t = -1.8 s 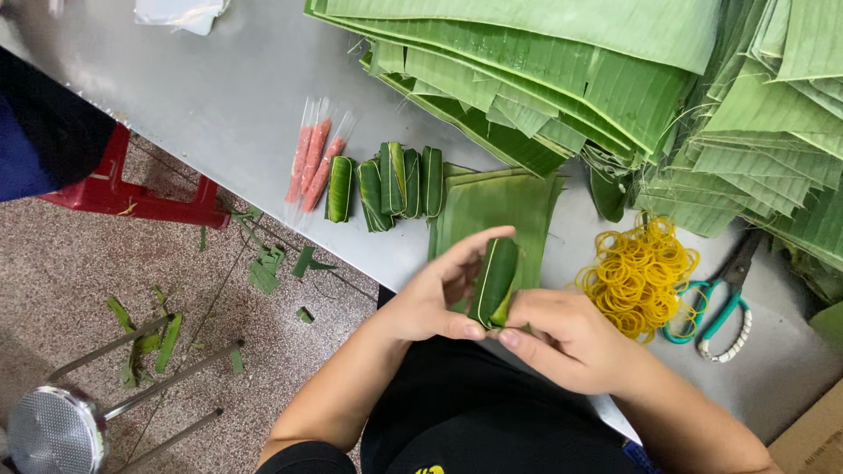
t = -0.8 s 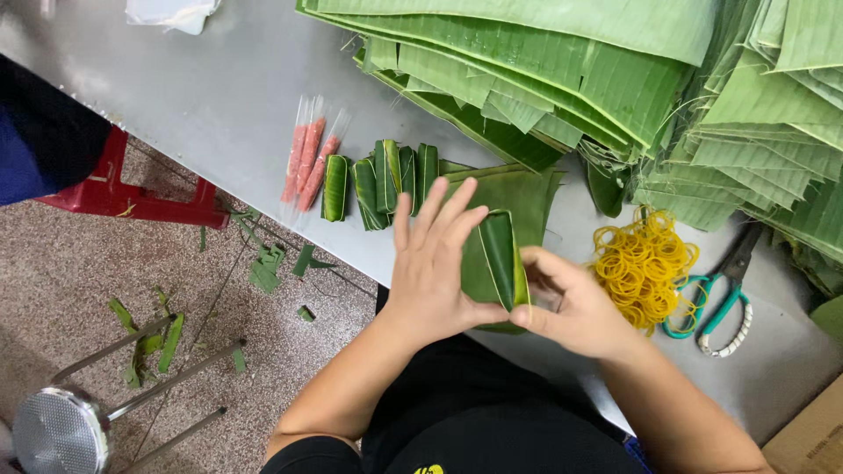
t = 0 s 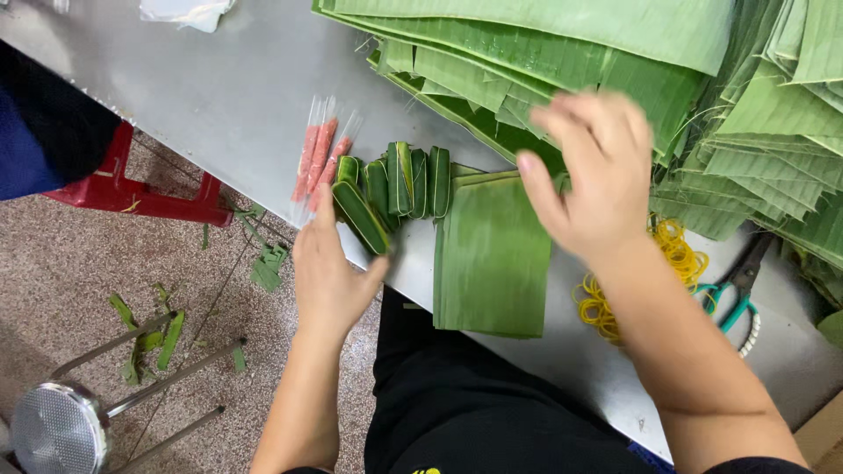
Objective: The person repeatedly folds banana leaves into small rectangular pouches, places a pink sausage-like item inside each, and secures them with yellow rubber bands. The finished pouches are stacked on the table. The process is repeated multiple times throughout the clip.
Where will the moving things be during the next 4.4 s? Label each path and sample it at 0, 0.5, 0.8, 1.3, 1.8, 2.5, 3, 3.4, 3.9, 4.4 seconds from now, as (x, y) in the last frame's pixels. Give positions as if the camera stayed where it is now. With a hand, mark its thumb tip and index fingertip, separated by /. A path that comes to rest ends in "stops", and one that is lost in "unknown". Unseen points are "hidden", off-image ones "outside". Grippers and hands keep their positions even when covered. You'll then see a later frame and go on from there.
dark green banana leaf pouch: (362, 219) (354, 202) stops
banana leaf wrapper: (560, 26) (540, 33) (532, 124) (639, 173) (519, 124) (536, 129) (503, 169) (247, 157) (500, 157) (486, 192)
left hand: (384, 256)/(321, 188) (378, 233)/(390, 202) (411, 193)/(445, 173) (562, 305)/(613, 267) (454, 250)/(455, 213) (346, 199)/(379, 175) (387, 209)/(386, 193) (335, 219)/(346, 202) (429, 227)/(446, 200) (446, 247)/(458, 222)
right hand: (526, 160)/(542, 125) (520, 130)/(574, 51) (629, 223)/(633, 186) (527, 285)/(525, 251) (575, 234)/(529, 231) (545, 242)/(528, 246) (560, 226)/(552, 260) (826, 236)/(816, 268) (530, 278)/(503, 268) (550, 236)/(541, 213)

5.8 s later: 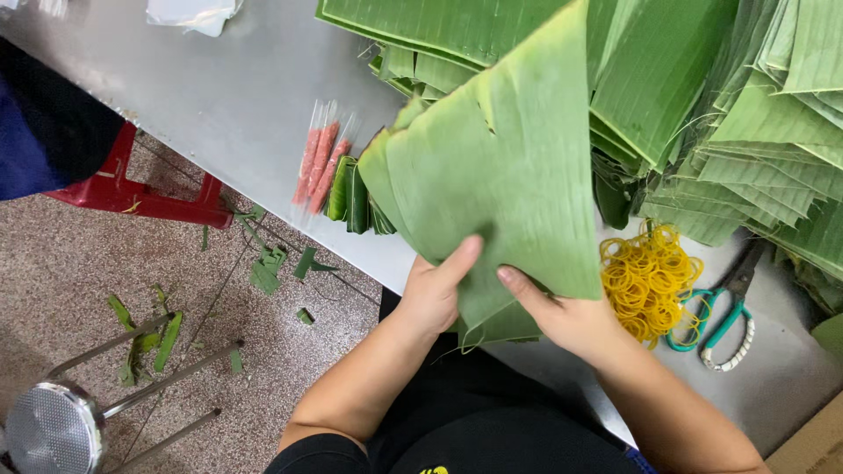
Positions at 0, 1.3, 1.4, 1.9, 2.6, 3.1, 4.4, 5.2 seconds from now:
dark green banana leaf pouch: (357, 200) (357, 200) (357, 200) (357, 200) (357, 200) (357, 200) (363, 141) (369, 123)
light green banana leaf pouch: (339, 190) (339, 190) (339, 190) (339, 190) (339, 190) (339, 190) (350, 138) (352, 120)
yellow-striped banana leaf pouch: (400, 180) (400, 180) (400, 180) (400, 180) (400, 180) (400, 180) (387, 153) (395, 132)
banded banana leaf pouch: (419, 186) (419, 186) (419, 186) (419, 186) (419, 186) (419, 186) (415, 155) (424, 136)
banana leaf wrapper: (487, 184) (358, 208) (360, 213) (140, 286) (487, 312) (504, 330) (508, 253) (504, 258)
left hand: (471, 242)/(477, 210) (383, 219)/(405, 186) (374, 211)/(404, 187) (135, 288)/(115, 214) (457, 255)/(486, 259) (513, 339)/(500, 335) (376, 193)/(398, 158) (398, 182)/(420, 145)
right hand: (510, 279)/(513, 255) (486, 291)/(483, 311) (519, 284)/(520, 310) (432, 361)/(419, 321) (486, 372)/(457, 328) (514, 296)/(531, 292) (501, 307)/(472, 284) (500, 312)/(469, 288)

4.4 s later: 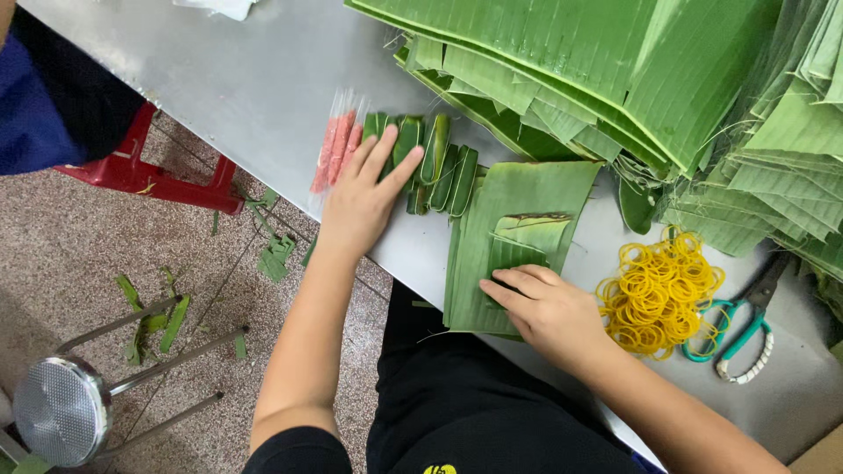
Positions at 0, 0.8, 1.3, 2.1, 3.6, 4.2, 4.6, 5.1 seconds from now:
dark green banana leaf pouch: (385, 132) (391, 113) (380, 122) stops
light green banana leaf pouch: (370, 128) (374, 109) (365, 111) stops
yellow-striped banana leaf pouch: (407, 145) (417, 123) (401, 117) (409, 120) stops
banded banana leaf pouch: (462, 180) (462, 180) (458, 176) (465, 153) stops
banded banana leaf pouch: (435, 149) (446, 130) (452, 124) (461, 112) stops
banana leaf wrapper: (523, 253) (518, 258) (516, 256) (518, 250) (518, 255) (526, 253) (516, 240) (518, 270)
pink sausage in plastic sleeve: (325, 154) (325, 154) (325, 154) (325, 155) (509, 282) hidden hidden hidden
left hand: (392, 185)/(418, 151) (416, 175)/(442, 139) (439, 199)/(462, 174) (334, 159)/(317, 153) (493, 314)/(496, 281) (508, 284)/(508, 266) (484, 335)/(496, 301) (507, 288)/(506, 281)
right hand: (512, 307)/(485, 282) (511, 312)/(482, 286) (508, 311)/(480, 287) (503, 308)/(481, 281) (522, 323)/(524, 292) (526, 286)/(532, 261) (534, 274)/(523, 239) (521, 297)/(524, 274)

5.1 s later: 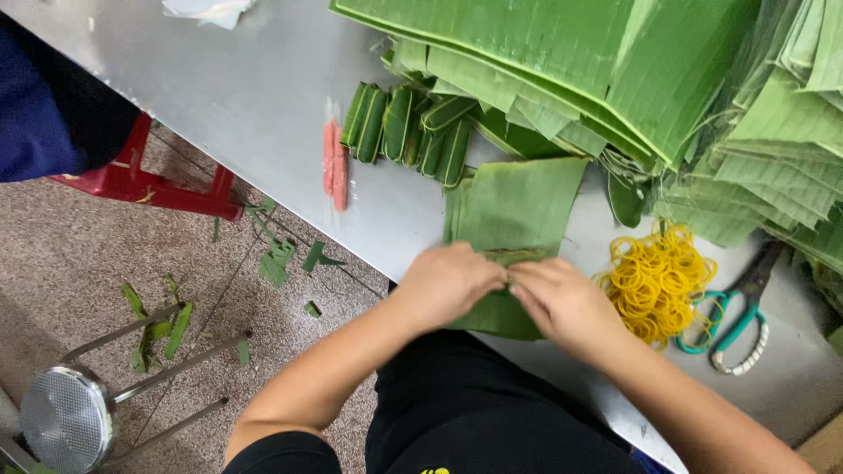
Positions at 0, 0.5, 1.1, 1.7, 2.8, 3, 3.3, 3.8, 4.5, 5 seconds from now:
banana leaf wrapper: (507, 270) (511, 278) (506, 278) (505, 244) (515, 270) (502, 285) (503, 293) (514, 298) (507, 328) (507, 300)
left hand: (496, 289)/(495, 281) (489, 308)/(500, 283) (487, 293)/(486, 273) (493, 252)/(491, 234) (514, 275)/(528, 225) (507, 292)/(520, 248) (514, 307)/(514, 279) (502, 351)/(503, 241) (478, 314)/(542, 306) (505, 351)/(502, 249)
right hand: (511, 297)/(514, 274) (510, 310)/(514, 280) (512, 298)/(516, 271) (510, 263)/(511, 240) (528, 281)/(535, 203) (523, 302)/(529, 225) (513, 344)/(513, 286) (522, 337)/(514, 276) (500, 327)/(498, 306) (542, 309)/(532, 267)

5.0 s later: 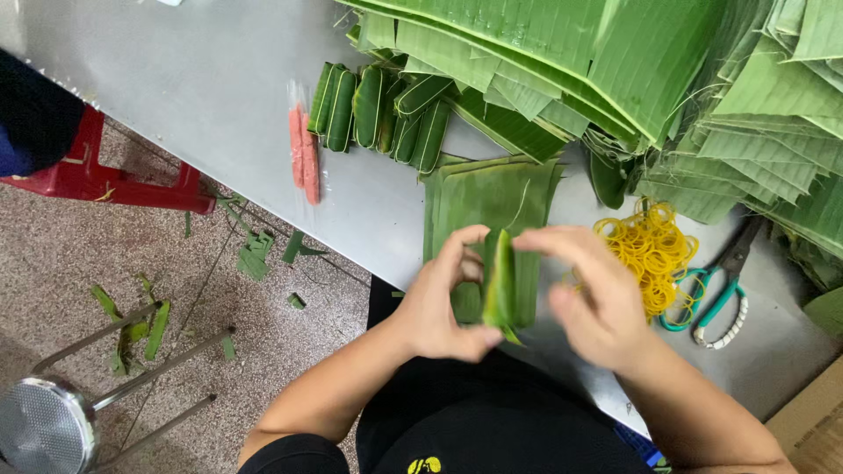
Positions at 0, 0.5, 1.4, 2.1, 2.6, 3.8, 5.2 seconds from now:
banana leaf wrapper: (499, 283) (534, 298) (509, 295) (486, 280) (491, 252) (503, 281) (350, 103)
yellow rubber band: hidden hidden hidden (516, 274) (485, 262) (488, 283) hidden
left hand: (500, 335)/(492, 231) (511, 317)/(536, 287) (512, 342)/(499, 239) (463, 320)/(502, 236) (492, 304)/(473, 200) (500, 332)/(500, 222) (340, 160)/(339, 103)
right hand: (535, 290)/(523, 249) (544, 303)/(540, 287) (619, 222)/(622, 212) (530, 279)/(529, 276) (508, 325)/(507, 315) (516, 304)/(497, 253) (424, 169)/(416, 158)

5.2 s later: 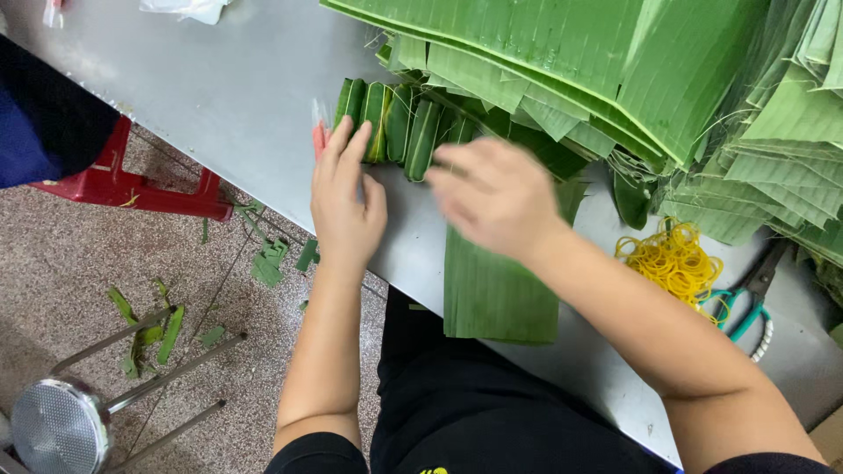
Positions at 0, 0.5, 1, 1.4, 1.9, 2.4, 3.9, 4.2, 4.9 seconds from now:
large green banana leaf: (580, 50) (577, 33) (579, 43) (582, 35) (544, 99) (588, 94) (691, 47) (613, 46) (613, 46)
torn banana leaf strip: hidden hidden hidden hidden (479, 202) (422, 197) (159, 381) (348, 218) (432, 195)
left hand: (361, 176)/(363, 122) (475, 253)/(497, 232) (489, 248)/(508, 230) (496, 248)/(513, 232) (430, 217)/(458, 170) (411, 204)/(413, 180) (60, 400)/(70, 420) (348, 253)/(342, 232) (427, 213)/(457, 209)
right hand: (443, 188)/(437, 177) (579, 90)/(589, 78) (584, 121)/(608, 82) (614, 99)/(624, 99) (608, 171)/(593, 173) (561, 222)/(544, 232) (724, 48)/(696, 65) (575, 166)/(515, 163) (644, 340)/(629, 329)

